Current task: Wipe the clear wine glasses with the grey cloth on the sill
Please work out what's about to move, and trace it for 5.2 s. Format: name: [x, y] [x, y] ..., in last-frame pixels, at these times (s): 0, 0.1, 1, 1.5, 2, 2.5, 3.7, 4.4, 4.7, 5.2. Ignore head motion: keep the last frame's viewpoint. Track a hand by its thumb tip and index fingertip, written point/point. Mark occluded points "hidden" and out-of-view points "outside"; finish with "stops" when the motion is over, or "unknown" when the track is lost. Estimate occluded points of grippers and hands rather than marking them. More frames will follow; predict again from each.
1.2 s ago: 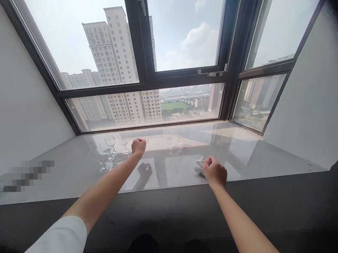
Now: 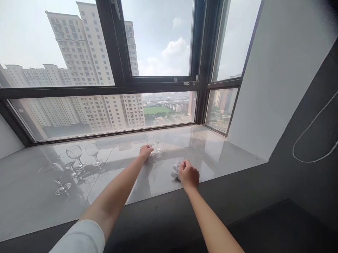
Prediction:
grey cloth: [176, 171] [175, 171] [172, 172] [170, 168] stops
clear wine glass: [150, 145] [148, 146] [85, 172] [85, 169] [85, 172] [86, 169] [80, 169] stops
left hand: [153, 150]/[152, 150] [151, 152]/[150, 153] [96, 177]/[96, 179] [97, 176]/[96, 178] [96, 177]/[95, 180] [97, 177]/[96, 179] [90, 176]/[89, 173] [93, 177]/[95, 174] [93, 177]/[95, 175] [93, 178]/[96, 177]
right hand: [184, 163]/[183, 166] [184, 163]/[182, 166] [174, 168]/[177, 160] [172, 162]/[177, 158] [172, 162]/[176, 158] [172, 161]/[177, 159] [172, 161]/[176, 161] stops

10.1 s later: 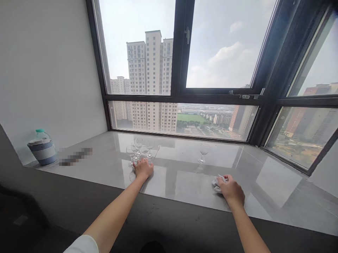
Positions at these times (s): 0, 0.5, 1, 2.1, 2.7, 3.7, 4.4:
clear wine glass: [203, 154] [203, 154] [203, 154] [198, 158] [144, 164] [148, 168] [165, 170]
left hand: [151, 163]/[149, 163] [151, 163]/[149, 164] [156, 164]/[156, 164] [197, 168]/[197, 166] [145, 171]/[146, 168] [151, 175]/[152, 178] [166, 181]/[167, 180]

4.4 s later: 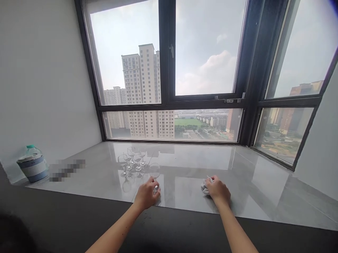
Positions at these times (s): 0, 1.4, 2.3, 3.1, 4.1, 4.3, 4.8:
grey cloth: [206, 187] [205, 186] [148, 164] [147, 168] hidden hidden hidden
clear wine glass: [155, 177] [153, 178] [152, 181] [151, 180] [151, 182] stops
right hand: [209, 178]/[210, 180] [204, 188]/[207, 176] [149, 163]/[151, 152] [140, 168]/[148, 154] [137, 175]/[147, 160] stops

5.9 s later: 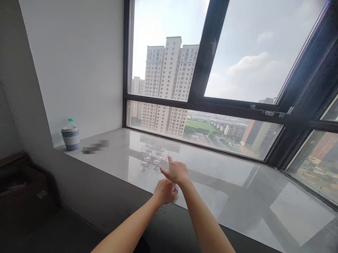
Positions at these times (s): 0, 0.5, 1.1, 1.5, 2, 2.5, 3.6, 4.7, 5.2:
grey cloth: hidden hidden hidden hidden hidden hidden [169, 172] [176, 170] [189, 165]
right hand: [162, 168]/[169, 156] [162, 168]/[169, 156] [162, 168]/[169, 156] [162, 168]/[169, 156] [162, 168]/[169, 156] [162, 168]/[169, 156] [168, 164]/[170, 156] [176, 165]/[176, 155] [192, 160]/[194, 151]

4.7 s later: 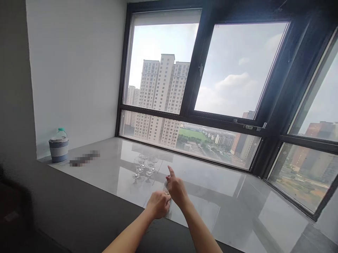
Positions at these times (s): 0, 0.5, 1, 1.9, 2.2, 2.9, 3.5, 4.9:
grey cloth: [168, 183] [181, 177] [207, 206] [211, 210] [213, 210] [214, 208] [212, 208] [212, 211]
clear wine glass: [167, 189] [168, 188] [168, 187] [168, 183] [172, 180] [195, 170] [202, 175] [202, 175]
left hand: [169, 202]/[168, 204] [169, 203]/[173, 199] [169, 201]/[173, 196] [168, 198]/[171, 189] [171, 194]/[173, 189] [195, 181]/[194, 180] [194, 186]/[195, 183] [141, 173]/[138, 175]
right hand: [169, 178]/[169, 167] [184, 172]/[185, 163] [210, 201]/[208, 194] [215, 202]/[215, 198] [216, 202]/[216, 198] [217, 202]/[217, 197] [216, 202]/[216, 198] [215, 203]/[216, 200]

